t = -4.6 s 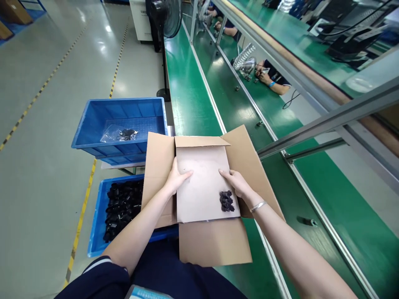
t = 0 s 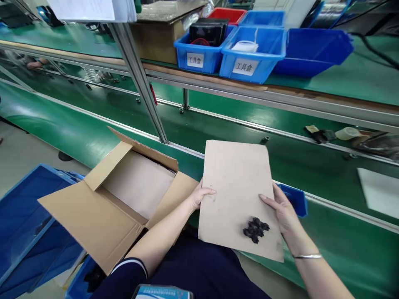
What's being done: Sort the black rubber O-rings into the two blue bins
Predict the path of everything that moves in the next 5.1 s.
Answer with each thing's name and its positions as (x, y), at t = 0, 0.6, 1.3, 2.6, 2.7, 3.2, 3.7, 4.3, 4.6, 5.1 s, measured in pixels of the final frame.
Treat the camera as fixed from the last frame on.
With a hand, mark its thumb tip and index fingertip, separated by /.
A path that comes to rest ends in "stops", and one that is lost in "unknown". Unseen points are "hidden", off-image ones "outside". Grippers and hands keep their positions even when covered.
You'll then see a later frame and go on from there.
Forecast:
beige cardboard sheet: (238, 194) (214, 192) (203, 185) (201, 178) (200, 179) (202, 177) (196, 177) stops
bunch of black rubber rings: (256, 230) (220, 215) (199, 206) (194, 200) (204, 197) (235, 197) (237, 195) hidden hidden hidden
beige cardboard sheet: (138, 183) (138, 183) (138, 183) (138, 183) (138, 183) (138, 183) (138, 183) (132, 175) (136, 172) (120, 169)
open cardboard box: (125, 195) (125, 195) (125, 195) (125, 195) (125, 195) (125, 195) (125, 195) (128, 182) (132, 180) (126, 184)
left hand: (216, 192)/(217, 182) (198, 182)/(196, 177) (189, 173)/(187, 168) (186, 182)/(182, 173) (187, 182)/(182, 173) (210, 203)/(202, 183) (208, 215)/(211, 197) (131, 194)/(125, 183) (114, 181)/(102, 167) (93, 170)/(81, 162)
right hand: (261, 193)/(266, 178) (230, 194)/(234, 185) unknown

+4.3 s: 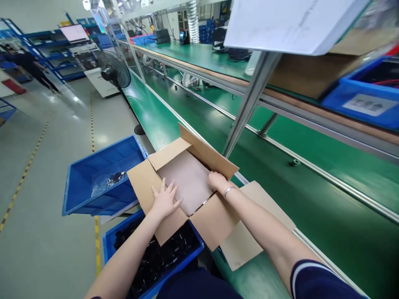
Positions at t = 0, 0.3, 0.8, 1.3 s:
beige cardboard sheet: (187, 180) (190, 179) (184, 173) (188, 157)
open cardboard box: (184, 187) (186, 186) (180, 186) (184, 198)
left hand: (181, 199)/(179, 184) (171, 177)/(169, 160) (162, 159)/(158, 148) (146, 155)/(160, 151)
right hand: (204, 178)/(207, 173) (206, 176)/(208, 172) (207, 173)/(202, 171) (222, 156)/(218, 155)

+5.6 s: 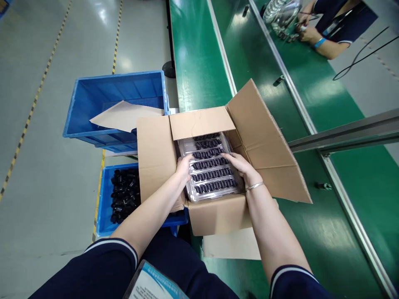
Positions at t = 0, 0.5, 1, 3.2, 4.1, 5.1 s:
clear tray of black rings: (209, 168) (210, 171) (215, 177) outside (231, 227) (237, 235)
left hand: (190, 152)/(191, 154) (198, 161)/(189, 156) (193, 160)/(188, 155) outside/(306, 292) (255, 228)/(253, 219) (224, 191)/(224, 171)
right hand: (221, 154)/(220, 156) (226, 153)/(220, 157) (240, 159)/(231, 156) outside (253, 285)/(257, 272) (286, 244)/(283, 223)

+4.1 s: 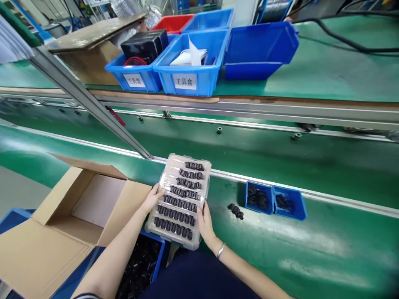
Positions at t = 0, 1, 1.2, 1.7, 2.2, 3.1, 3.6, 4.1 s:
clear tray of black rings: (180, 199) (190, 197) (190, 197) (190, 197) (190, 197) (190, 197) hidden hidden
beige cardboard sheet: (100, 199) (100, 199) (97, 198) (92, 196) (123, 148) (181, 193) (184, 194) (181, 185)
clear tray of black rings: hidden hidden hidden (106, 196) (106, 196) (106, 196) (100, 198) (91, 200)
open cardboard box: (84, 208) (73, 209) (74, 211) (63, 211) (45, 224) (50, 212) (20, 218) (20, 218)
left hand: (166, 187)/(167, 184) (117, 203)/(108, 195) (129, 214)/(123, 206) (126, 213)/(123, 206) (110, 211)/(113, 206) (120, 215)/(120, 210) unknown
right hand: (199, 208)/(202, 198) (128, 189)/(124, 183) unknown

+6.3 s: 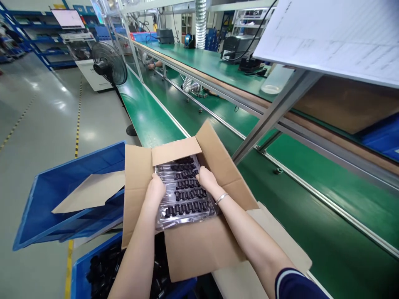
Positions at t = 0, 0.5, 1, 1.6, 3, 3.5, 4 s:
clear tray of black rings: (183, 193) (186, 215) outside outside outside outside hidden
open cardboard box: (184, 198) (184, 198) (184, 198) (184, 198) (184, 198) (193, 201) (171, 181)
right hand: (195, 174)/(198, 172) (212, 192)/(213, 190) outside outside outside (258, 243)/(248, 229) unknown

